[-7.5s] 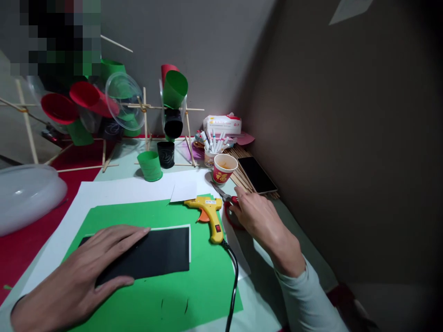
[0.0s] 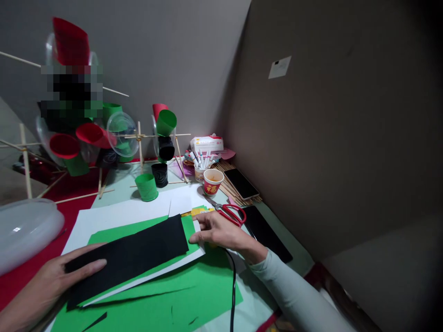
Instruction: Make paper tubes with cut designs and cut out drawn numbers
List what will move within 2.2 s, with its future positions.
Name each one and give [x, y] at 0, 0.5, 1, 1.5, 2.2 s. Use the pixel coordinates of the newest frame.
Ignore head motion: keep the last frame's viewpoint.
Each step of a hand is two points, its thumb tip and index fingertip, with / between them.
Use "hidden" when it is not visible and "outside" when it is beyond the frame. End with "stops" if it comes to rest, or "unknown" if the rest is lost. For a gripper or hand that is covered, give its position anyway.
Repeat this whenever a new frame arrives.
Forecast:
black paper strip: [128, 259] [130, 266] [138, 270] [120, 294] [120, 294]
white paper strip: [170, 267] [196, 235] [174, 205] [155, 254] [152, 273]
green paper strip: [166, 264] [163, 229] [141, 239] [125, 235] hidden
left hand: [106, 255]/[105, 246] [108, 255]/[111, 249] [125, 253]/[125, 243] [92, 244]/[95, 233] [119, 299]/[133, 255]
right hand: [183, 243]/[195, 238] [189, 219]/[205, 228] [210, 196]/[212, 199] [183, 231]/[186, 228] [167, 297]/[163, 247]

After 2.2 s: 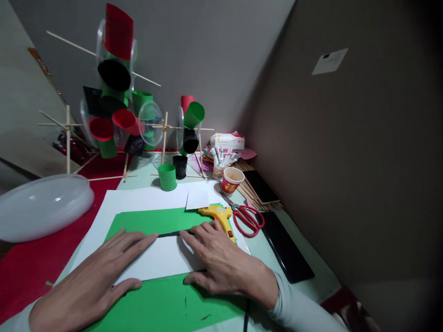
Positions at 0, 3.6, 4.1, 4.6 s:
white paper strip: [163, 259] [193, 235] stops
white marker pen: hidden hidden [235, 133] [176, 232]

